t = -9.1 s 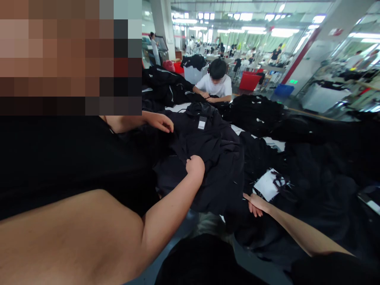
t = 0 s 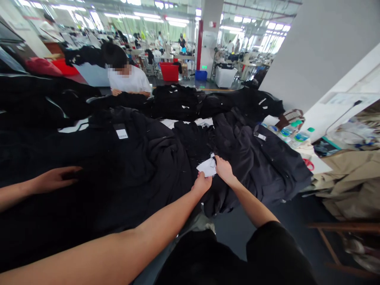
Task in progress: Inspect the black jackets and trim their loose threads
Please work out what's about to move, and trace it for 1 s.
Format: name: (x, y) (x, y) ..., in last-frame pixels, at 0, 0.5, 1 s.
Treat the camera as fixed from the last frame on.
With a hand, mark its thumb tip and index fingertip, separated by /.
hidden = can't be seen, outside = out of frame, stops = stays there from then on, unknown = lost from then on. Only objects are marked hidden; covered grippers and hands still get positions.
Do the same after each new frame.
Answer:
black thread snips: (215, 160) (218, 162) (225, 158)
left hand: (213, 174)/(216, 177) (180, 167)/(186, 166) unknown
right hand: (217, 164)/(215, 158) (220, 165)/(217, 159) (227, 159)/(225, 156)

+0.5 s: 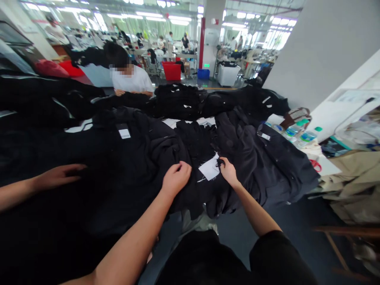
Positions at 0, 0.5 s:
black thread snips: (220, 162) (228, 158)
right hand: (223, 165)/(220, 159) (230, 160)/(228, 156)

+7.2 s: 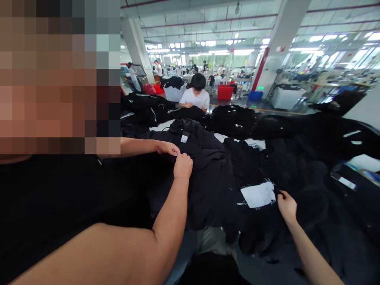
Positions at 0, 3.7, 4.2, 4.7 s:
left hand: (190, 162)/(190, 162) (208, 175)/(213, 176) (202, 171)/(208, 169) (200, 172)/(204, 175)

